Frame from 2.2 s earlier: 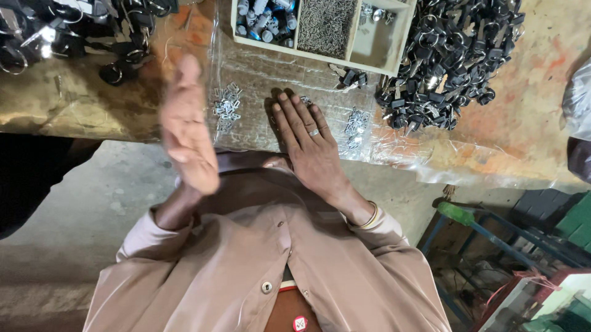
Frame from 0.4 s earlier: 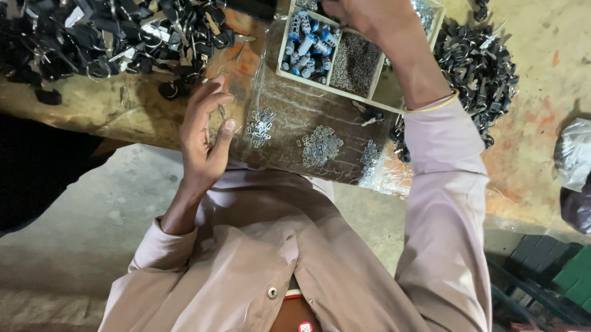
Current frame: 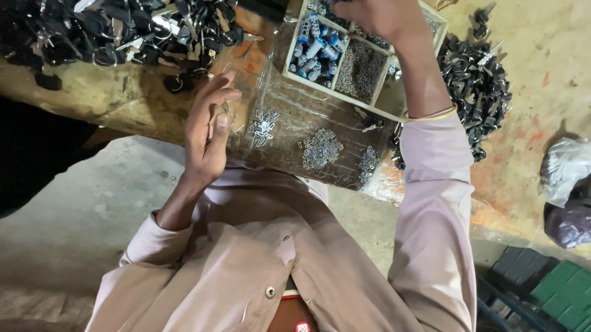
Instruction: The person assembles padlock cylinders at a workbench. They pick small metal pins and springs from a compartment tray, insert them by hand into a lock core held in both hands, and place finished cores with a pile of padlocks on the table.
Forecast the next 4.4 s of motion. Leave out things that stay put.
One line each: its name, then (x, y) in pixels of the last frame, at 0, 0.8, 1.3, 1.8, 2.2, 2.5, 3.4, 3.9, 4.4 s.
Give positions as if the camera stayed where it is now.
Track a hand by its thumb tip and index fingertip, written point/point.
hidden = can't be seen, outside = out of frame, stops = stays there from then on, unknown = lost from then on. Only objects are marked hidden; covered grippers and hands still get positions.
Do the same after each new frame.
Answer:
bunch of small silver lock wafers: hidden hidden (277, 113) (266, 124) (266, 124) (260, 128) stops
left hand: (223, 114)/(237, 92) (213, 105)/(251, 69) (225, 115)/(261, 77) (228, 126)/(263, 82) (217, 139)/(261, 85) (210, 139)/(258, 87) (227, 160)/(261, 96) (202, 154)/(240, 95) (249, 136)/(249, 109)

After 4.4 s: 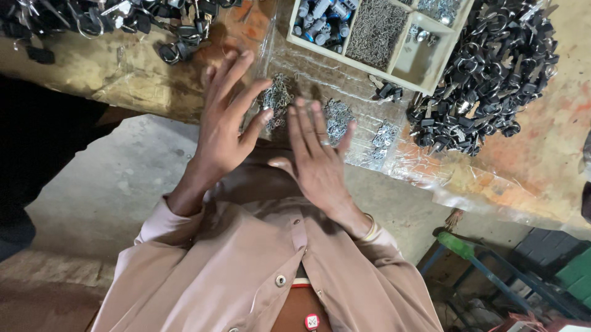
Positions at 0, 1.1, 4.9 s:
left hand: (267, 112)/(267, 82) (266, 123)/(252, 84) unknown
right hand: (270, 160)/(296, 109) (292, 150)/(296, 130) (342, 171)/(347, 146)

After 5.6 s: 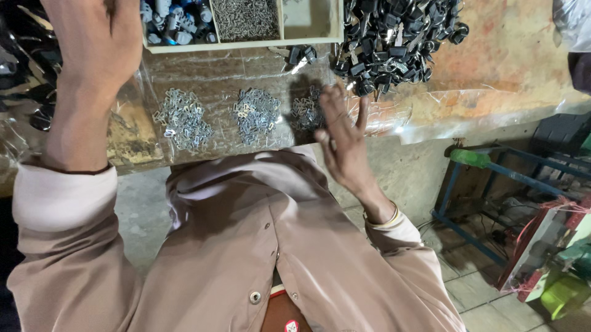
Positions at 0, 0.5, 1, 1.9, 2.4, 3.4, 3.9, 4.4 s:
metal lock core with blue end: hidden hidden hidden outside outside (255, 4) outside outside
right hand: (316, 131)/(320, 96) (320, 120)/(318, 97) (256, 9)/outside (261, 9)/outside (268, 4)/outside outside (276, 5)/outside (273, 4)/outside

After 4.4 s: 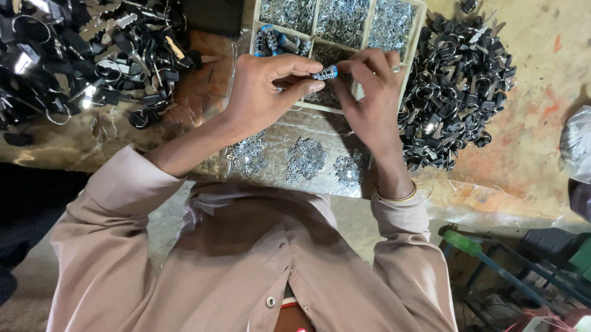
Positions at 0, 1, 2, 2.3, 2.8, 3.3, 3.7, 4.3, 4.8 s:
metal lock core with blue end: (324, 74) (321, 80) (320, 88) (326, 79) (326, 80) (324, 87) (327, 81) (328, 80) (323, 83)
left hand: (319, 85)/(318, 64) (318, 89)/(316, 71) (320, 94)/(318, 77) (318, 90)/(319, 70) (316, 84)/(320, 67) (320, 91)/(317, 79) stops
right hand: (333, 82)/(338, 70) (334, 83)/(332, 74) (329, 88)/(329, 81) (338, 85)/(340, 74) (337, 78)/(344, 71) (330, 79)/(328, 76) (340, 79)/(339, 68) (342, 72)/(347, 70) (334, 83)/(334, 76)

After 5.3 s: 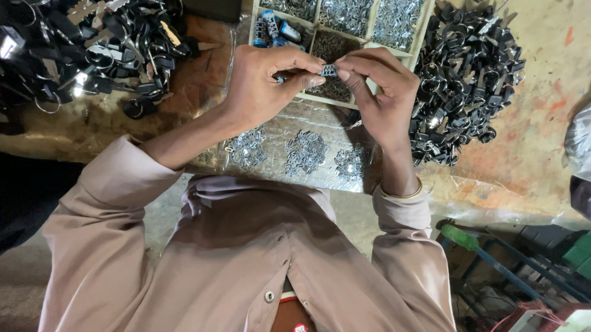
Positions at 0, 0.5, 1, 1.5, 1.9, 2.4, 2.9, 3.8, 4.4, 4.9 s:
metal lock core with blue end: (328, 71) (328, 71) (322, 67) (276, 151) (247, 180) (248, 181) (277, 182) (285, 187) (281, 184) (285, 182)
left hand: (320, 78)/(319, 65) (319, 79)/(318, 67) (314, 74)/(312, 60) (265, 158)/(258, 150) (245, 186)/(237, 176) (249, 184)/(243, 171) (276, 186)/(274, 173) (278, 196)/(276, 185) (276, 192)/(273, 180) (279, 190)/(278, 178)
right hand: (341, 70)/(342, 60) (343, 72)/(345, 56) (363, 130)/(374, 126) (346, 135)/(364, 131) (291, 176)/(304, 169) (272, 187)/(278, 165) (299, 185)/(302, 179) (318, 187)/(330, 173) (306, 202)/(309, 200) (293, 190)/(305, 181)

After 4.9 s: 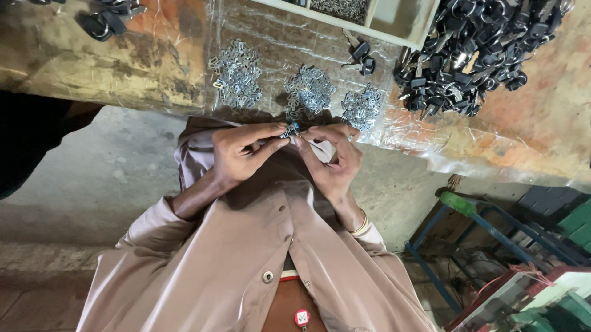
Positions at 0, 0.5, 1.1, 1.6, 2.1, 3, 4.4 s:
metal lock core with blue end: (289, 131) (298, 140) (281, 133) (277, 126) (284, 124) (250, 116) (274, 133)
left hand: (283, 140)/(281, 126) (289, 151)/(289, 139) (274, 143)/(271, 129) (276, 132)/(272, 118) (281, 131)/(278, 115) (248, 127)/(241, 113) (270, 142)/(265, 129)
right hand: (298, 139)/(311, 130) (304, 152)/(309, 144) (314, 138)/(337, 115) (313, 147)/(317, 142) (292, 134)/(300, 127) (273, 124)/(282, 98) (291, 139)/(296, 127)

